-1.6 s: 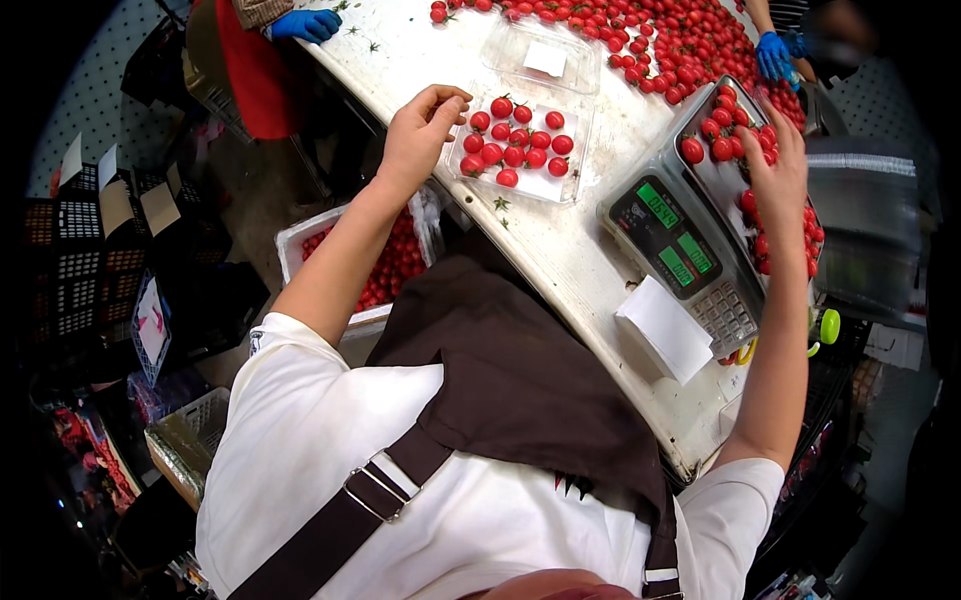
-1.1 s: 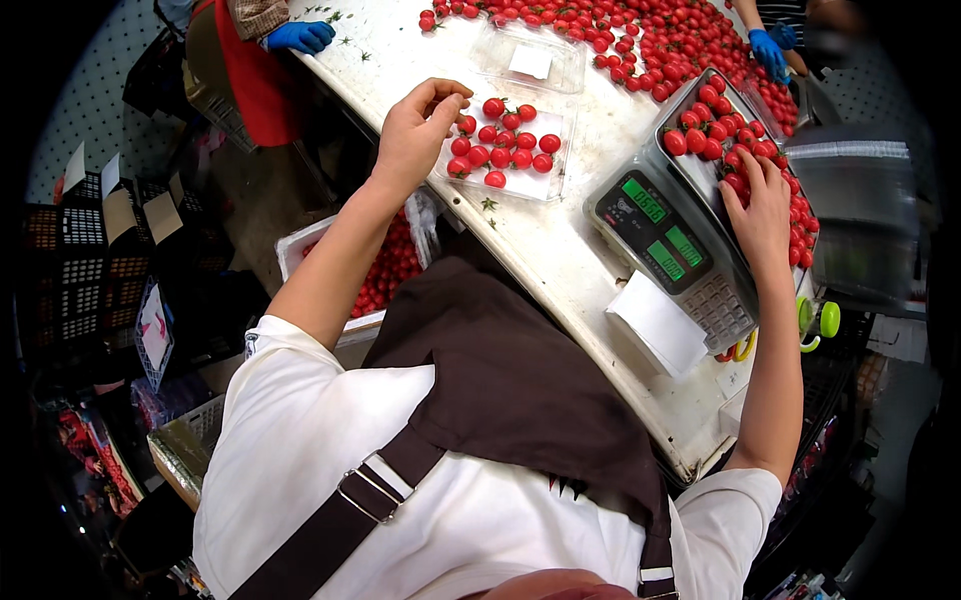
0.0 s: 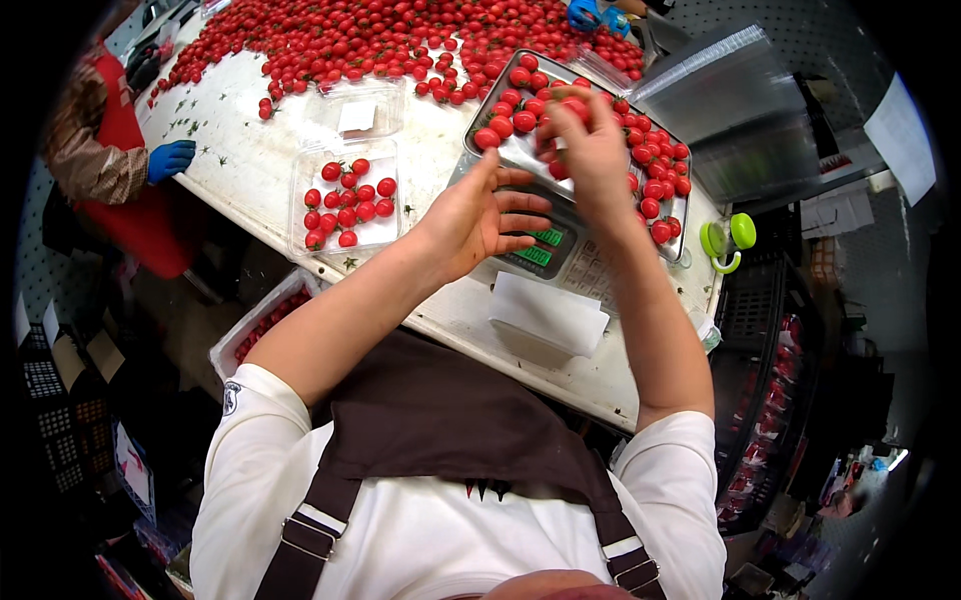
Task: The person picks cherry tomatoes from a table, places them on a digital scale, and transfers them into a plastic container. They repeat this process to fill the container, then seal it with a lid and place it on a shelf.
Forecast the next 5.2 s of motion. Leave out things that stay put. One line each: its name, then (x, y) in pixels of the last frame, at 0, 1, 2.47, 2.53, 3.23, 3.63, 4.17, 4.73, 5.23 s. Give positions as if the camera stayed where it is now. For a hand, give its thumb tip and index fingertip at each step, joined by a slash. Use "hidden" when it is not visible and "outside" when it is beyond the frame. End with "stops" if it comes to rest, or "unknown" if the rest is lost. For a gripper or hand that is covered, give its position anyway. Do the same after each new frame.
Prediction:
handful of cherry tomatoes: hidden hidden (514, 134) (514, 134) (555, 136) (561, 122) (453, 89) (336, 209) hidden
handful of cherry tomatoes: hidden hidden (631, 190) (631, 190) (625, 177) (629, 164) (668, 177) (369, 180) hidden
left hand: (491, 151)/(526, 174) (321, 198)/(320, 184) (497, 149)/(497, 111) (525, 154)/(529, 103) (563, 164)/(570, 133) (558, 138)/(571, 111) (450, 68)/(462, 58) (323, 169)/(340, 161) (372, 177)/(373, 157)
right hand: (544, 111)/(546, 101) (530, 84)/(528, 74) (624, 216)/(655, 161) (616, 217)/(648, 160) (609, 190)/(628, 150) (619, 177)/(627, 147) (672, 135)/(660, 129) (357, 147)/(365, 131) (453, 139)/(446, 135)

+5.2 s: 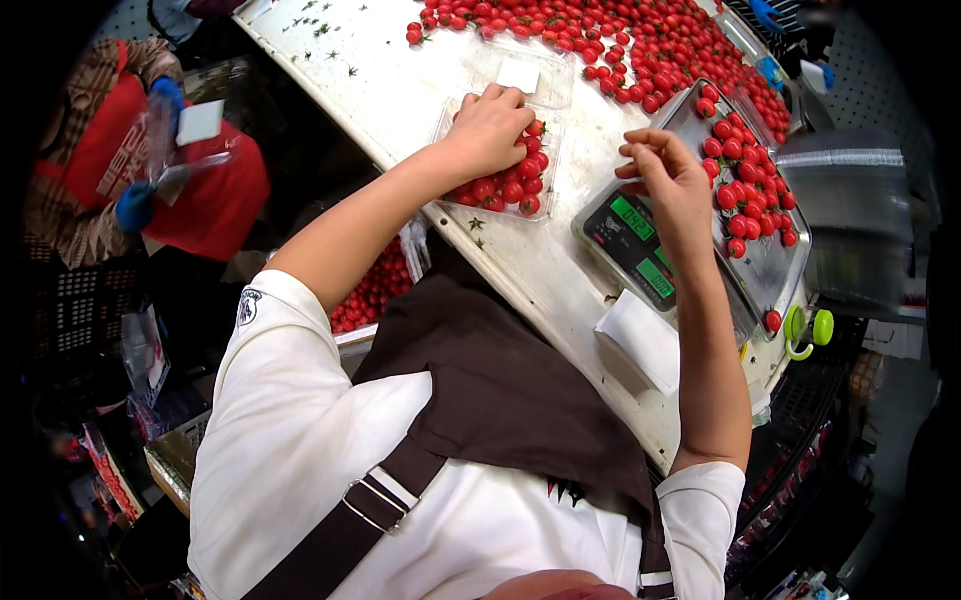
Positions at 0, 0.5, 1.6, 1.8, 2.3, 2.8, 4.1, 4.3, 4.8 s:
single cherry tomato: hidden hidden (436, 216) (417, 218) (356, 215) hidden hidden hidden hidden
handful of cherry tomatoes: hidden hidden hidden hidden hidden (739, 189) (724, 150) (586, 134) (497, 150)
left hand: (519, 143)/(524, 122) (522, 148)/(523, 131) (429, 234)/(450, 197) (412, 225)/(432, 200) (352, 211)/(361, 203) (345, 252)/(334, 239) (384, 193)/(388, 180) (449, 160)/(458, 150) (465, 168)/(469, 143)
right hand: (635, 146)/(625, 137) (626, 174)/(612, 168) (555, 233)/(544, 230) (558, 235)/(546, 231) (571, 245)/(561, 240) (721, 190)/(750, 148) (731, 128)/(724, 110) (583, 99)/(578, 87) (655, 123)/(660, 95)

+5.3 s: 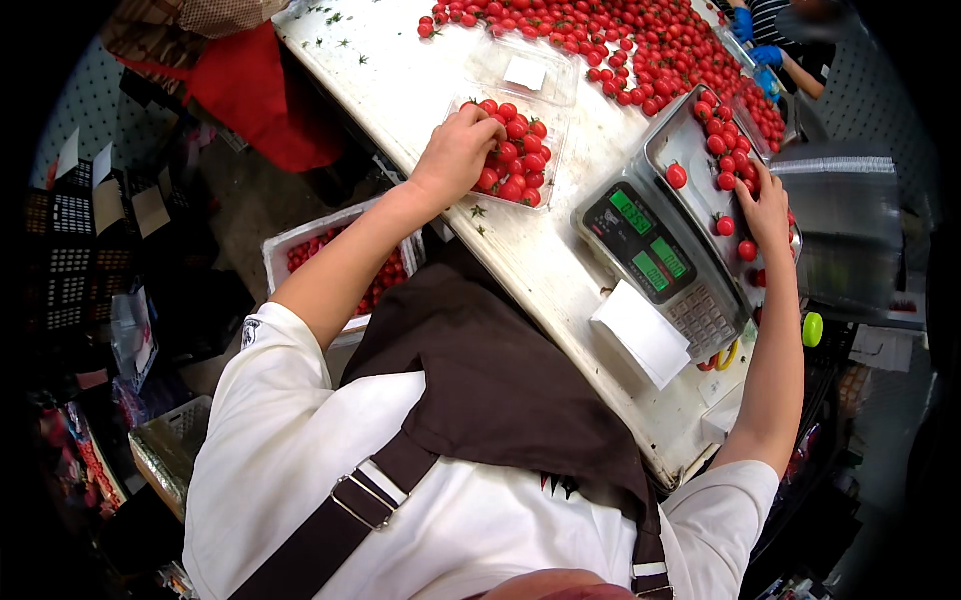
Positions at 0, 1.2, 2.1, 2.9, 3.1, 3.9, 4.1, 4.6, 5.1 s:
handful of cherry tomatoes: hidden hidden (712, 145) (723, 156) (735, 155) hidden hidden hidden hidden
handful of cherry tomatoes: hidden hidden hidden hidden hidden (731, 211) (732, 209) (733, 205) (707, 130)
left hand: (491, 143)/(499, 137) (482, 130)/(483, 111) (469, 127)/(470, 113) (493, 120)/(495, 109) (492, 123)/(496, 109) (483, 134)/(483, 115) (481, 135)/(483, 115) (474, 147)/(477, 123) (460, 141)/(462, 122)
right hand: (739, 181)/(753, 159) (670, 162)/(688, 119) (702, 154)/(711, 126) (717, 169)/(720, 152) (724, 162)/(726, 154) (626, 139)/(636, 104) (688, 170)/(696, 143) (723, 207)/(734, 190) (686, 128)/(697, 117)

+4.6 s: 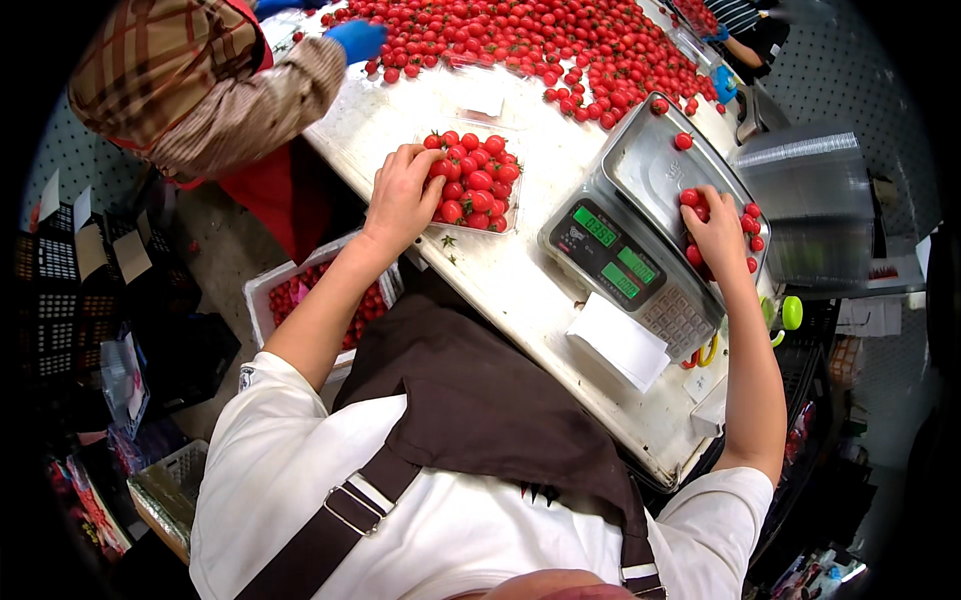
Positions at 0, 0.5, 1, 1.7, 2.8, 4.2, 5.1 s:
handful of cherry tomatoes: (695, 206) (662, 137) (479, 157) hidden hidden hidden hidden
handful of cherry tomatoes: hidden hidden (727, 260) (738, 260) (723, 229) (457, 158) hidden
handful of cherry tomatoes: hidden hidden hidden hidden hidden (710, 264) (702, 243)
left hand: (439, 179)/(440, 155) (424, 174)/(425, 156) (440, 181)/(439, 150) (504, 158)/(498, 144) (460, 174)/(468, 156) (423, 149)/(428, 130) (445, 190)/(449, 166)
right hand: (687, 208)/(696, 190) (641, 138)/(651, 125) (517, 137)/(517, 128) (760, 240)/(751, 231) (712, 216)/(723, 199) (462, 163)/(464, 132) (685, 250)/(717, 222)

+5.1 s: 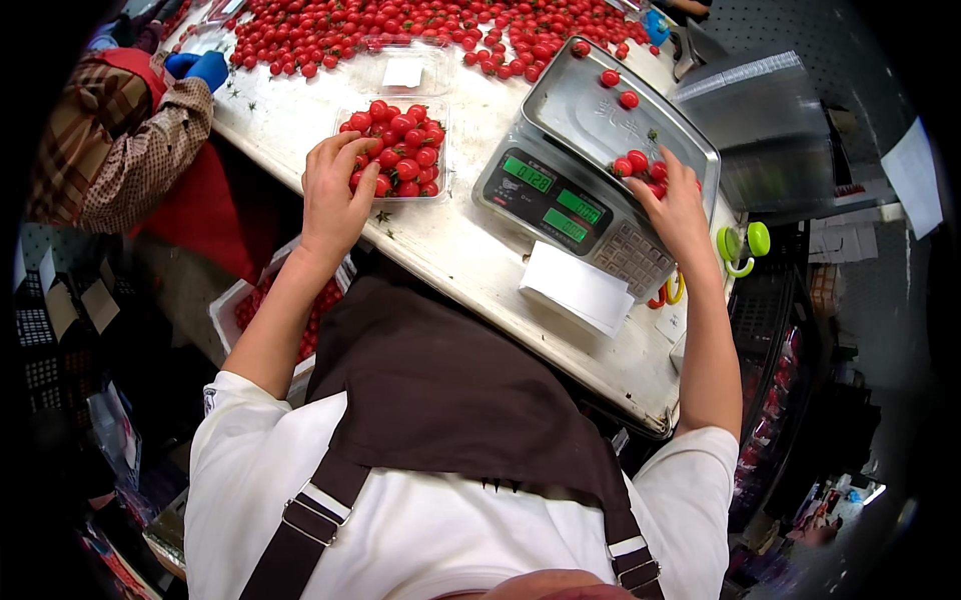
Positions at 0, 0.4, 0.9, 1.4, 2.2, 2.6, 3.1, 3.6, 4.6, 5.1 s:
clear plastic clamshell container: (396, 127) (396, 127) (396, 127) (396, 127) (396, 127) (396, 127) (392, 135) (397, 141) (526, 46) (588, 86)
handful of cherry tomatoes: (643, 171) (608, 125) (394, 125) hidden hidden hidden hidden hidden hidden hidden
few cherry tomatoes: (610, 78) (610, 78) (610, 78) (610, 78) (610, 78) (581, 45) (532, 136) (463, 242) (458, 275) (453, 263)
left hand: (369, 166)/(369, 141) (371, 164)/(371, 140) (335, 156)/(331, 142) (389, 176)/(371, 127) (384, 185)/(380, 134) (360, 174)/(351, 134) (342, 120)/(348, 124) (360, 114)/(372, 117) (465, 2)/(491, 20) (484, 78)/(489, 87)
right hand: (628, 184)/(658, 152) (599, 129)/(604, 112) (398, 131)/(397, 103) (566, 75)/(567, 57) (666, 128)/(677, 120) (567, 55)/(580, 41) (553, 87)/(511, 96) (448, 223)/(426, 225) (430, 274)/(410, 279) (426, 254)/(402, 253)

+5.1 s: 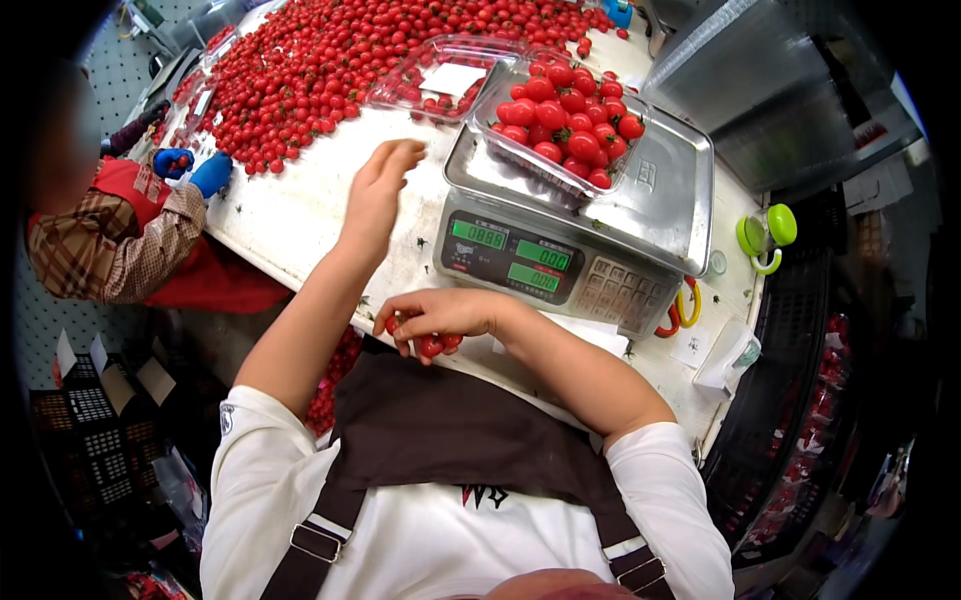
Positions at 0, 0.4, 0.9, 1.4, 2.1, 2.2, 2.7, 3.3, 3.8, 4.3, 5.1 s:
clear plastic clamshell container: (529, 112) (529, 112) (529, 112) (529, 112) (529, 112) (529, 112) (529, 112) (529, 112) (529, 112) (555, 95) (567, 124)
few cherry tomatoes: (426, 339) (414, 295) (403, 297) (433, 316) (433, 316) (434, 316) (429, 305) (358, 250) (310, 172) (290, 157) hidden
single cherry tomato: hidden hidden (395, 280) (532, 113) (558, 48) (548, 55) hidden hidden hidden hidden hidden
left hand: (406, 147)/(423, 148) (383, 275)/(419, 289) (398, 276)/(430, 286) (436, 301)/(450, 287) (439, 301)/(458, 290) (439, 301)/(458, 290) (420, 274)/(449, 296) (354, 226)/(367, 222) (325, 159)/(321, 152) (472, 66)/(467, 28) (550, 196)/(581, 138)
right hand: (398, 335)/(381, 334) (397, 283)/(383, 263) (393, 293)/(378, 270) (503, 136)/(501, 115) (550, 55)/(550, 39) (536, 66)/(534, 48) (585, 67)/(576, 59) (646, 245)/(632, 235) (686, 252)/(675, 243) (689, 224)/(677, 212) (633, 117)/(649, 146)

